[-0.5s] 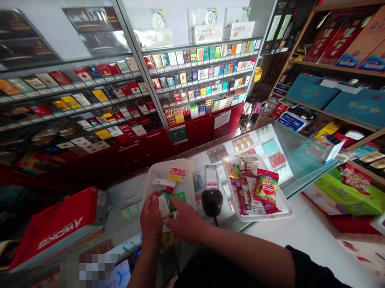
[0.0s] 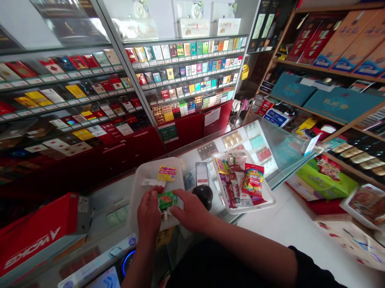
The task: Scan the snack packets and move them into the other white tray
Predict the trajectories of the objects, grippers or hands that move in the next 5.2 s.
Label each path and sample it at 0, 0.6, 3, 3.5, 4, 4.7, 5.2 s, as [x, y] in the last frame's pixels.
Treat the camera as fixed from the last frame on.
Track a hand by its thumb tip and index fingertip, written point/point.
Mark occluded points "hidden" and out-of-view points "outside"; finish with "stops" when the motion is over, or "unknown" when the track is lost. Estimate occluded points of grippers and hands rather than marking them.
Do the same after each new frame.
red candy bag: [253, 180] [253, 180] [226, 162] [211, 161] [202, 164] [199, 169] [199, 168]
left hand: [155, 191]/[160, 188] [215, 184]/[217, 180] [221, 167]/[218, 167] [210, 162]/[208, 164] [199, 168]/[195, 161] [195, 175]/[193, 169] [196, 174]/[192, 171]
right hand: [172, 209]/[170, 193] [231, 189]/[231, 178] unknown

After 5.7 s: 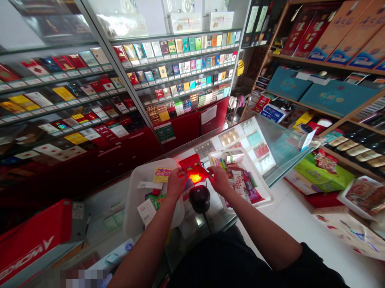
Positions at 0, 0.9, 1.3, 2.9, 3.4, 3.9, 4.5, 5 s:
red candy bag: [193, 169] [166, 175] [138, 197] [145, 192] stops
slim white packet with red dots: [238, 179] [238, 179] [238, 179] [239, 182] [239, 181] [242, 176] [235, 175] [222, 176]
left hand: [190, 174]/[186, 172] [161, 177]/[158, 176] [134, 193]/[129, 195] [238, 185]/[237, 184] [243, 184]/[244, 187] [239, 194]/[242, 185] [229, 181]/[231, 180] [214, 172]/[215, 175]
right hand: [210, 175]/[206, 170] [184, 183]/[181, 180] [149, 212]/[147, 205] [241, 182]/[241, 179] [243, 186]/[242, 183] unknown

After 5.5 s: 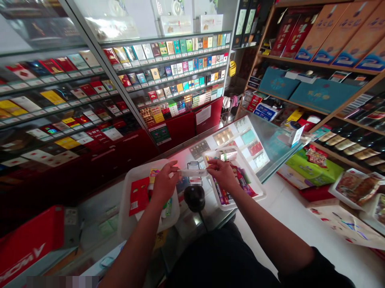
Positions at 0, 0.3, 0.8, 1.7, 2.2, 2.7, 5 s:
slim white packet with red dots: [192, 172] [186, 175] [181, 179] [163, 184] [157, 200] [167, 200] [167, 200]
brown and white snack packet: [231, 187] [231, 187] [231, 187] [231, 187] [231, 187] [231, 187] [231, 177]
left hand: [180, 172]/[178, 162] [173, 176]/[172, 166] [170, 179]/[170, 171] [152, 179]/[153, 172] [151, 190]/[153, 183] [170, 181]/[170, 174] [234, 179]/[235, 184]
right hand: [209, 170]/[208, 164] [202, 172]/[199, 165] [199, 176]/[194, 171] [181, 186]/[175, 183] [164, 217]/[162, 213] [182, 193]/[181, 192] [235, 187]/[237, 186]

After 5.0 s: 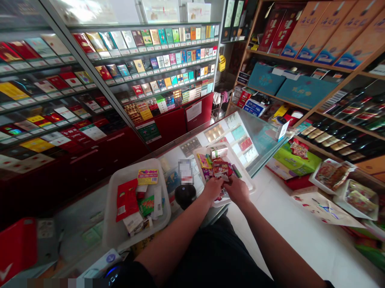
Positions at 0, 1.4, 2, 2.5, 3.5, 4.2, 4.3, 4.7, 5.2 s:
brown and white snack packet: [222, 174] [210, 165] [192, 168] [186, 173] [146, 184] [132, 212] [132, 212] [150, 210] [150, 210]
left hand: [225, 177]/[226, 182] [200, 168]/[198, 163] [180, 172]/[178, 159] [176, 178]/[174, 167] [148, 181]/[146, 174] [136, 186]/[135, 181] [141, 184]/[141, 179] [165, 176]/[165, 171] [189, 166]/[191, 163]
right hand: [226, 184]/[228, 183] [223, 166]/[224, 162] [207, 167]/[206, 160] [203, 170]/[201, 164] [166, 190]/[166, 191] [146, 212]/[148, 209] [149, 206]/[152, 205] [171, 185]/[172, 186] [200, 172]/[200, 172]

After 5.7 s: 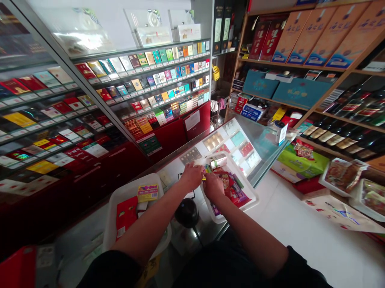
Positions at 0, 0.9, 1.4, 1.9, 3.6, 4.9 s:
yellow and pink snack packet: [205, 171] [204, 170] [203, 168] [197, 174] [186, 180] [161, 191]
left hand: [202, 172]/[204, 168] [199, 172]/[201, 166] [195, 171]/[197, 165] [187, 176]/[189, 172] unknown
right hand: [207, 182]/[205, 178] [208, 175]/[207, 175] [213, 173]/[211, 170] [207, 174]/[203, 172] [196, 180]/[194, 178] [169, 204]/[169, 190]

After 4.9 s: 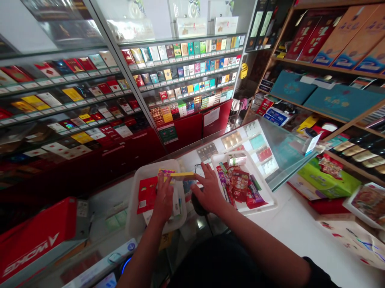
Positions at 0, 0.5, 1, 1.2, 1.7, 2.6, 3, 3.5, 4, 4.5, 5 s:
yellow and pink snack packet: [182, 175] [159, 203] [168, 200] stops
purple candy stick pack: [253, 190] [253, 190] [253, 190] [253, 190] hidden hidden hidden [258, 197] [238, 188] [222, 186] [211, 184]
right hand: [192, 186]/[192, 175] [157, 228]/[164, 199] [173, 219]/[180, 197] [193, 212]/[198, 193] [245, 195]/[248, 184] [252, 191]/[252, 188] [252, 191]/[255, 188] [266, 205]/[259, 196] [253, 193]/[251, 194] [236, 183]/[237, 190] [227, 185]/[227, 186]

